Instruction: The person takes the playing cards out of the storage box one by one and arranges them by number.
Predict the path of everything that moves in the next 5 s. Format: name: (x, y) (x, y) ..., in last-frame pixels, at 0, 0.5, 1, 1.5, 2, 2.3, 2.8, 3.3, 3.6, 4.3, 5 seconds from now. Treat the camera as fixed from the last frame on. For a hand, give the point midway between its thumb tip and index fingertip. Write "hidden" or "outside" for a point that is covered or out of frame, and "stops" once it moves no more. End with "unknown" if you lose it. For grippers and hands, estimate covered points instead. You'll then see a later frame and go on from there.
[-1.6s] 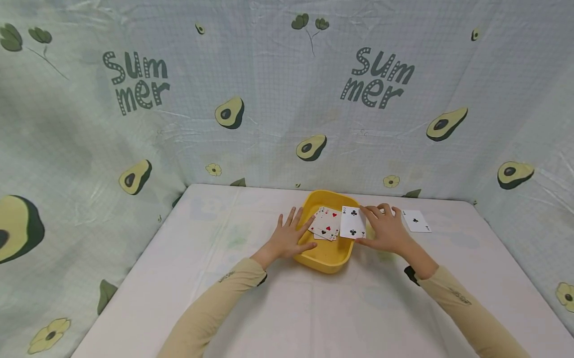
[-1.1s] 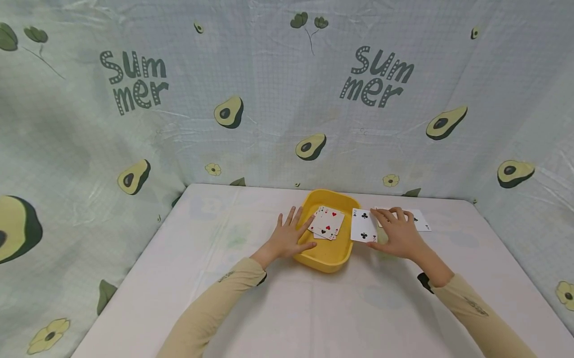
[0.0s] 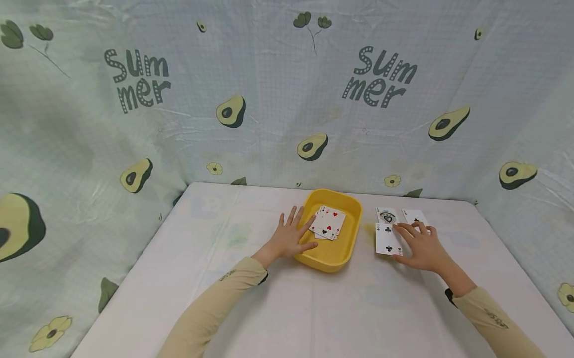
right hand: (389, 241) (394, 243) (394, 245) (395, 246) (396, 247) (396, 247) (396, 246) (391, 242) (383, 239) (366, 231) (345, 224)

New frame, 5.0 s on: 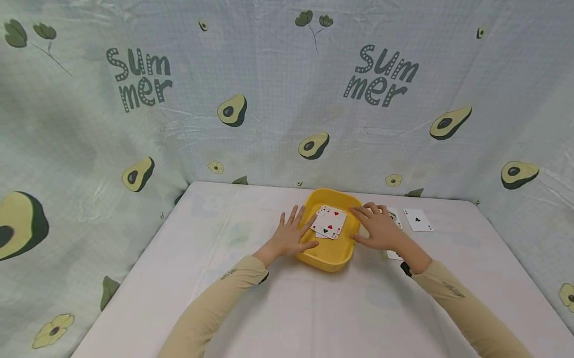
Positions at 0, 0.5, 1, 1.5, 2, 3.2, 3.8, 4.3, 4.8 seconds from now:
right hand: (346, 223) (334, 222) (329, 222) (327, 219) (327, 220) (328, 220) (326, 220) (328, 220) (331, 218)

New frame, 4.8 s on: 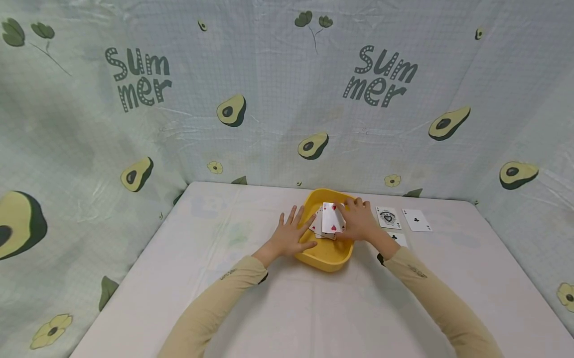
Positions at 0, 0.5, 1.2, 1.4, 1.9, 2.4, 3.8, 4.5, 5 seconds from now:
two of hearts playing card: (334, 218) (340, 218) (357, 224) (363, 227) (377, 232) (394, 240) (427, 248) stops
right hand: (330, 218) (338, 218) (356, 225) (362, 227) (377, 233) (394, 240) (428, 249) stops

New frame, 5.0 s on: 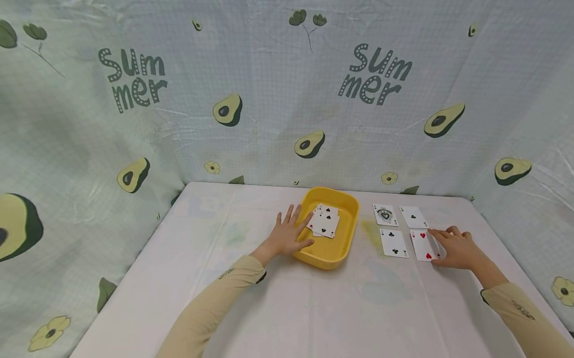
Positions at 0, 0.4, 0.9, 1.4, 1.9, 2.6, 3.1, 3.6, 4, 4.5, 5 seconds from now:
right hand: (425, 247) (425, 247) (424, 248) (423, 245) (404, 235) (377, 225) (361, 221) (349, 220) (337, 221) (326, 223) (320, 225)

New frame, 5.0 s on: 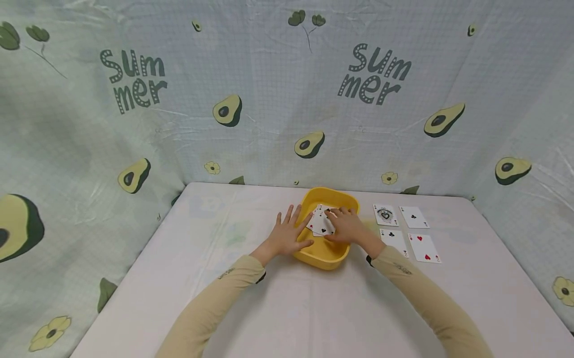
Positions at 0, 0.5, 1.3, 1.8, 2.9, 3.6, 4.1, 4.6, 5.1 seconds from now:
two of spades playing card: (326, 223) (326, 222) (326, 221) (325, 221) (324, 223) (331, 223) (343, 219) (354, 223) (371, 230)
right hand: (320, 224) (320, 224) (320, 224) (320, 224) (319, 224) (330, 223) (344, 220) (355, 223) (373, 230)

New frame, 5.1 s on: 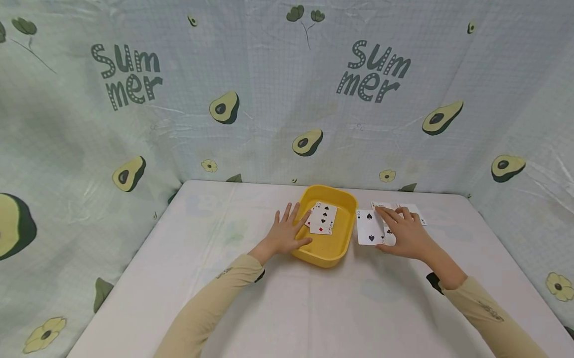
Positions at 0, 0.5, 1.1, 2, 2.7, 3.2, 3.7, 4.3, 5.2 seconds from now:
two of spades playing card: (370, 228) (395, 238) (423, 240) (447, 244) (453, 245) stops
right hand: (373, 228) (399, 238) (425, 240) (448, 243) (452, 244) (452, 245) (452, 246) (453, 242) (438, 228)

